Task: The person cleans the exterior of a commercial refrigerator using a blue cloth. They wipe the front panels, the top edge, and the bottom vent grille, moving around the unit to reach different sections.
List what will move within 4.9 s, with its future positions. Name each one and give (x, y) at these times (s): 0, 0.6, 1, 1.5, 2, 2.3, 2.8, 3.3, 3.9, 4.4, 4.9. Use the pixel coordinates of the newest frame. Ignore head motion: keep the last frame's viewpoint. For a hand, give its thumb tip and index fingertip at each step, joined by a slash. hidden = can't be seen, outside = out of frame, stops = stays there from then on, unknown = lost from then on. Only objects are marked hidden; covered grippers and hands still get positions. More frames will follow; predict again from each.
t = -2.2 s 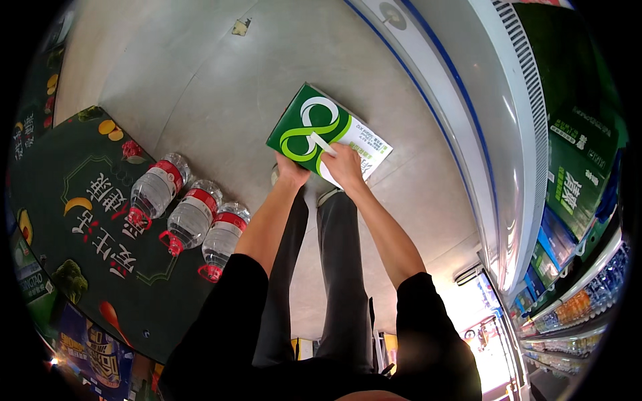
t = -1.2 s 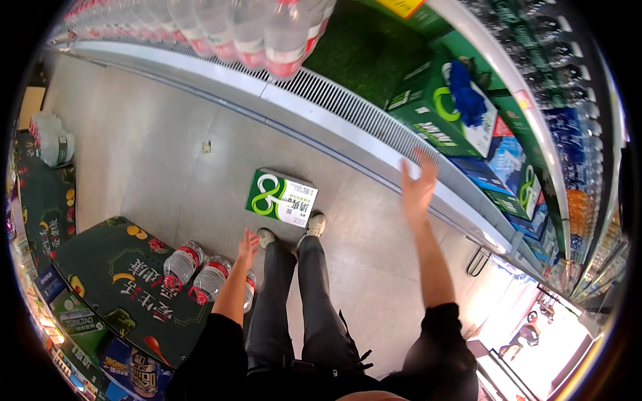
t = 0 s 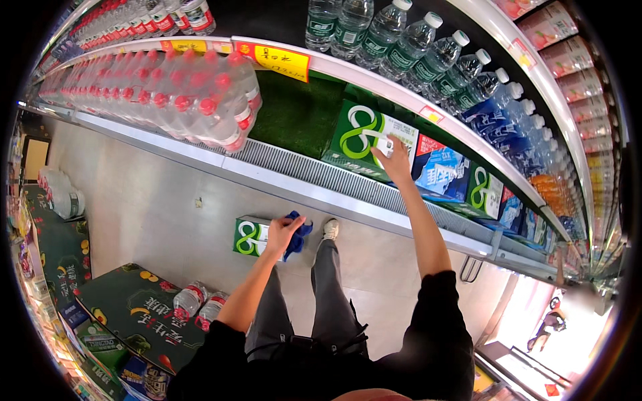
green and white beer carton: (373, 140) (371, 143) (373, 168) (341, 274) (326, 265) (323, 243) (321, 234) stops
blue beer carton: (439, 170) (439, 170) (439, 170) (439, 170) (439, 170) (439, 170) (439, 170) (439, 170) (430, 169) (435, 183) (435, 247)
blue cloth: (296, 235) (341, 183) (331, 196) (304, 298) (305, 285) (305, 266) (304, 264) (334, 277) (391, 204) (404, 218) (409, 290)
left hand: (302, 218)/(296, 229) (352, 159)/(322, 154) (350, 192)/(321, 181) (316, 300)/(295, 286) (308, 278)/(295, 271) (306, 257)/(295, 252) (303, 257)/(296, 252) (339, 270)/(334, 271) (414, 178)/(385, 170) (416, 193)/(396, 183) (411, 272)/(389, 258)
right hand: (373, 150)/(388, 136) (369, 146)/(374, 148) (373, 176)/(388, 180) (343, 286)/(355, 287) (324, 272)/(331, 272) (321, 250)/(326, 251) (320, 244)/(323, 240) (392, 251)/(395, 242) (426, 176)/(436, 175) (435, 194)/(441, 197) (437, 264)/(448, 265)

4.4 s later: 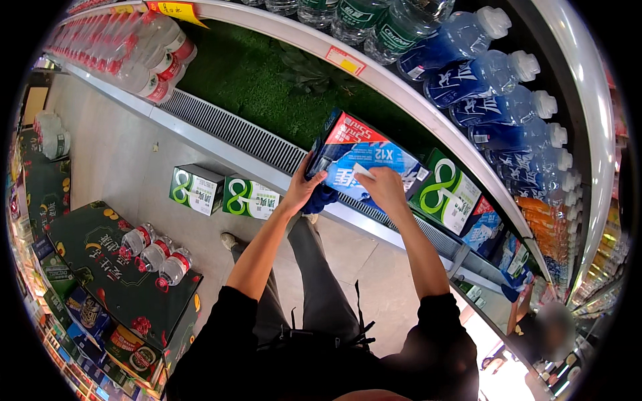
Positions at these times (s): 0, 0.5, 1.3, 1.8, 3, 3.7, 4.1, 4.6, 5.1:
blue beer carton: (367, 164) (333, 249) (307, 235) (310, 225) stops
green and white beer carton: (444, 193) (444, 193) (444, 193) (444, 193) (436, 185) (434, 251) (392, 308) (363, 278) (357, 255)
blue cloth: (320, 198) (287, 291) (283, 256) (287, 244) (393, 214) (386, 286) (349, 331) (332, 292) (329, 273)
left hand: (327, 171)/(315, 153) (288, 270)/(275, 243) (287, 243)/(281, 231) (289, 229)/(285, 221) (418, 191)/(390, 169) (393, 265)/(380, 243) (357, 315)/(349, 297) (342, 279)/(333, 268) (335, 263)/(327, 250)
right hand: (357, 178)/(369, 185) (323, 274)/(342, 280) (306, 247)/(312, 249) (306, 233)/(312, 235) (432, 195)/(438, 196) (431, 274)/(435, 275) (390, 320)/(396, 321) (360, 286)/(361, 285) (354, 263)/(356, 264)

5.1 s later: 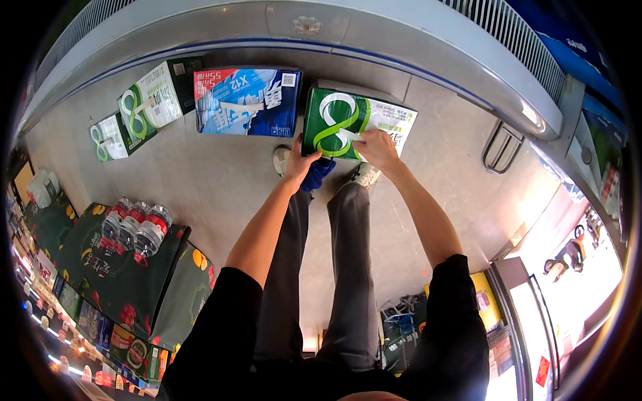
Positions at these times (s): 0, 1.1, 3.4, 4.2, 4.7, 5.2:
blue beer carton: (572, 45) (572, 45) (440, 207) (452, 197) (462, 228) (462, 228)
blue cloth: (318, 173) (308, 246) (395, 224) (403, 196) (442, 202) (444, 212)
left hand: (322, 153)/(305, 132) (332, 207)/(320, 212) (409, 204)/(401, 185) (428, 191)/(426, 163) (434, 195)/(438, 180) (429, 163)/(424, 154)
right hand: (358, 143)/(365, 145) (466, 229)/(467, 232) (434, 210)/(438, 213) (424, 188)/(436, 177) (476, 200)/(471, 203) (466, 218)/(465, 214)

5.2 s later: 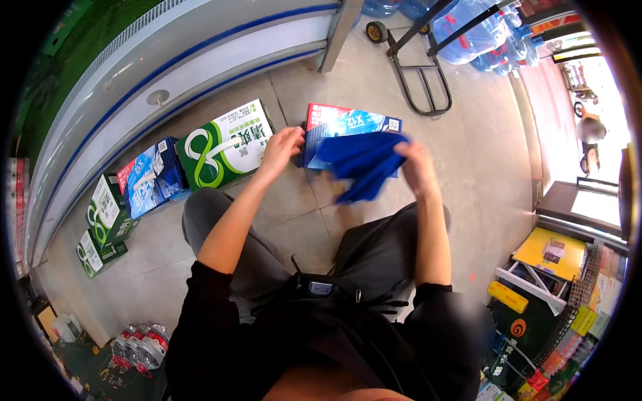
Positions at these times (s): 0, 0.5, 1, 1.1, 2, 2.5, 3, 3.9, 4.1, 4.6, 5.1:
blue beer carton: (351, 133) (351, 133) (351, 140) (353, 140) (332, 134) stops
blue cloth: (363, 162) (360, 123) (418, 152) (395, 177) (219, 140) (265, 122) (235, 160) (133, 193) (136, 162) (162, 189) (165, 190)
left hand: (299, 129)/(302, 131) (314, 154)/(303, 134) (313, 153)/(302, 135) (314, 152)/(303, 135) (208, 170)/(181, 155) (202, 171)/(180, 155) (176, 178)/(155, 173) (136, 203)/(130, 209) (136, 204)/(130, 210) (137, 199)/(132, 203) (148, 214)/(136, 223)
right hand: (395, 146)/(391, 144) (335, 130)/(334, 127) (392, 137)/(401, 137) (368, 149)/(378, 149) (195, 167)/(191, 157) (269, 135)/(261, 125) (216, 181)/(205, 178) (127, 200)/(127, 196) (140, 166)/(137, 162) (166, 203)/(155, 202) (175, 191)/(165, 192)

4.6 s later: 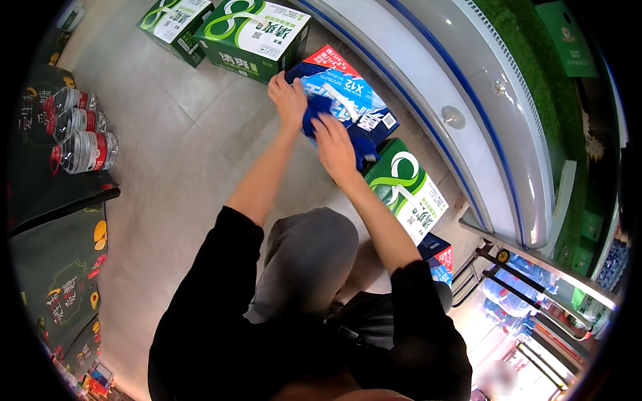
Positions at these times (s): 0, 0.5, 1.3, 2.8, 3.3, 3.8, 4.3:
blue cloth: (336, 128) (333, 130) (240, 31) outside (175, 5) (196, 10) outside
left hand: (295, 79)/(283, 71) (280, 103)/(255, 82) (225, 15)/(223, 21) (177, 22)/(168, 14) (126, 34)/(151, 34) (156, 22)/(144, 33) (155, 22)/(142, 34)
right hand: (318, 136)/(315, 121) (336, 143)/(331, 131) (233, 35)/(228, 26) outside (150, 21)/(150, 16) (190, 13)/(191, 10) (181, 2)/outside

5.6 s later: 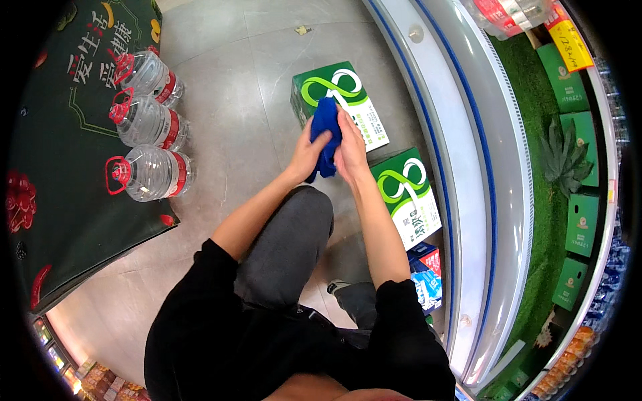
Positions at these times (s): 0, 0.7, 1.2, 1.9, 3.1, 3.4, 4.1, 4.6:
blue cloth: (324, 135) (311, 66) (342, 63) (373, 121) (525, 125) (523, 240) (527, 247) (481, 377)
left hand: (326, 130)/(323, 114) (305, 61)/(306, 73) (354, 59)/(345, 63) (380, 152)/(376, 145) (447, 215)/(456, 195) (508, 194)/(513, 171) (521, 184)/(531, 166) (513, 162)/(523, 148)
right hand: (346, 113)/(335, 103) (344, 127)/(366, 112) (343, 125)/(364, 112) (344, 129)/(358, 112) (510, 116)/(520, 114) (509, 257)/(527, 242) (514, 249)/(523, 246) (479, 379)/(484, 377)

